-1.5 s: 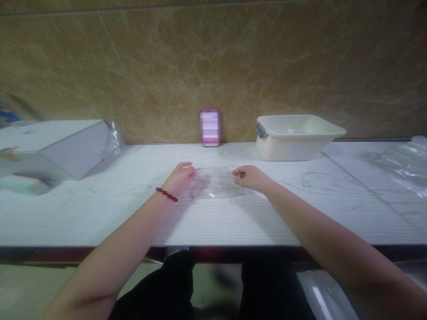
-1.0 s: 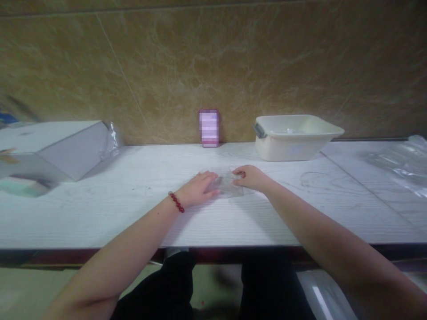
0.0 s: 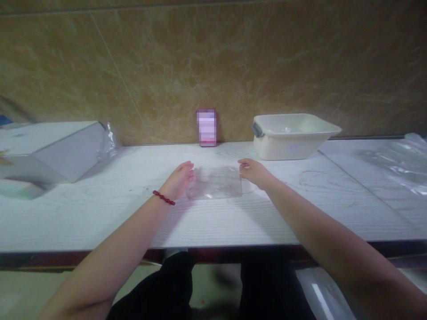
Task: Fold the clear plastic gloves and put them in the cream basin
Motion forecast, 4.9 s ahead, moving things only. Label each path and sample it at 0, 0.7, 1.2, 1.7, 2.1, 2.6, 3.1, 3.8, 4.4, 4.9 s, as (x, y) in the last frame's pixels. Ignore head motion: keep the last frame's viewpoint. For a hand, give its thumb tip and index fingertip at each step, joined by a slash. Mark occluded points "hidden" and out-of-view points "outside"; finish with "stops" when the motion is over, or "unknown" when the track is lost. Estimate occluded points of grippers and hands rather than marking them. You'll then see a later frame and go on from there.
left hand: (193, 166)/(193, 163) (218, 191)/(221, 180) (220, 198)/(223, 182) (220, 198)/(223, 182) (220, 198)/(224, 183) (221, 198)/(227, 187) (220, 199)/(228, 186) (201, 172)/(204, 165) (193, 164)/(192, 161) (201, 167)/(199, 161)
right hand: (240, 169)/(237, 163) (235, 171)/(232, 164) (236, 170)/(230, 165) (244, 167)/(239, 159) (241, 162)/(237, 158) (238, 163)/(234, 160) (224, 177)/(220, 168) (221, 179)/(222, 170) (220, 179)/(221, 169) unknown

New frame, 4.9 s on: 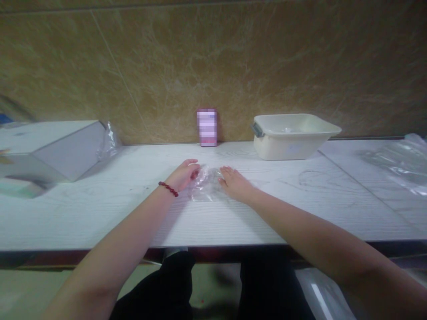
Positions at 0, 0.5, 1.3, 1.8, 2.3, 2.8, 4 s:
left hand: (201, 167)/(199, 161) (197, 175)/(201, 167) (201, 177)/(203, 165) (198, 171)/(202, 164) (205, 186)/(205, 171) (197, 200)/(197, 173) (217, 197)/(215, 173)

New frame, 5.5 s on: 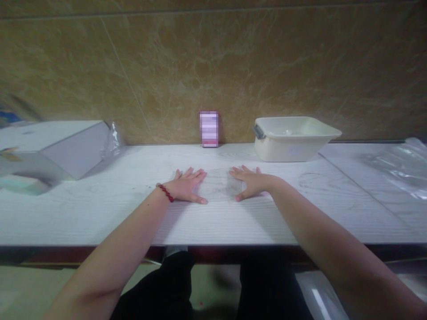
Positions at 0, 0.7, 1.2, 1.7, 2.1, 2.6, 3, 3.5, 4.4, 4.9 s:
left hand: (203, 202)/(206, 173) (208, 185)/(207, 169) (219, 191)/(217, 174) (213, 199)/(211, 173) unknown

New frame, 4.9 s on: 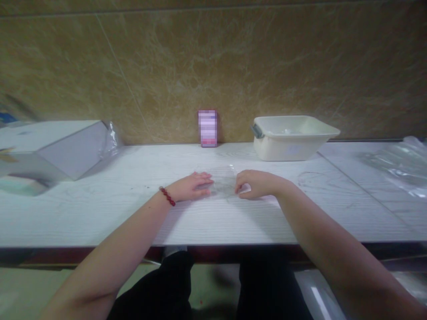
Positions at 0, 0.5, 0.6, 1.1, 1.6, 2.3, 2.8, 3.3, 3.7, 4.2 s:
right hand: (243, 195)/(236, 195) (242, 194)/(238, 197) (242, 194)/(238, 197) (243, 194)/(239, 195) (242, 193)/(239, 196) (242, 194)/(237, 196) (242, 193)/(241, 197) (237, 190)/(233, 191) (230, 183)/(228, 182) (224, 184)/(222, 177)

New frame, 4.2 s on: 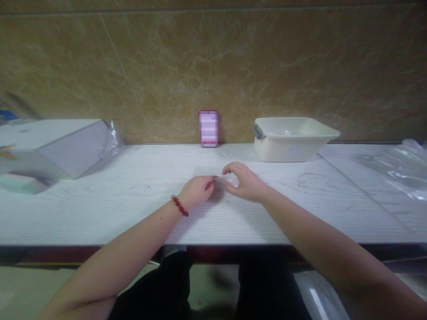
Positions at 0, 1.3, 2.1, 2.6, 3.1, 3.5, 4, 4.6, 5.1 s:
left hand: (214, 183)/(216, 186) (208, 168)/(215, 167) (206, 174)/(211, 168) (206, 177)/(212, 166) (207, 179)/(213, 169) (207, 180)/(213, 166) (207, 179)/(213, 170) stops
right hand: (225, 184)/(223, 177) (246, 152)/(227, 159) (226, 178)/(221, 173) (229, 175)/(223, 169) (229, 174)/(222, 168) (229, 174)/(223, 168) (230, 175)/(224, 169) stops

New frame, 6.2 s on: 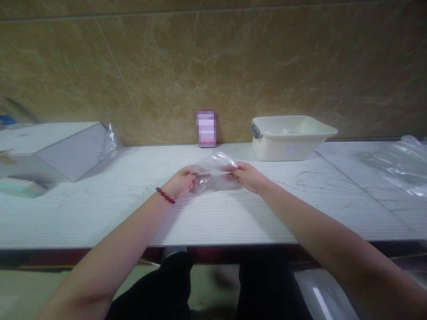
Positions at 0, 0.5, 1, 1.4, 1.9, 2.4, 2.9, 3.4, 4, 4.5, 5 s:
clear plastic glove: (216, 172) (217, 177) (218, 178) (220, 180) (218, 173) (217, 171) (216, 170) (216, 171) (216, 171) (217, 171) (216, 176)
left hand: (202, 173)/(205, 170) (200, 173)/(202, 157) (199, 166)/(212, 172) (204, 172)/(211, 174) (202, 169)/(205, 167) (201, 166)/(202, 165) (202, 170)/(202, 167) (203, 170)/(202, 166) (202, 172)/(203, 166) (203, 174)/(205, 167) (203, 174)/(205, 169)
right hand: (227, 170)/(225, 169) (229, 170)/(231, 169) (229, 172)/(234, 170) (230, 170)/(237, 169) (226, 169)/(228, 161) (223, 180)/(224, 164) (225, 176)/(229, 163) (225, 174)/(227, 169) (226, 171)/(229, 172) (228, 168)/(231, 156) (228, 169)/(227, 166)

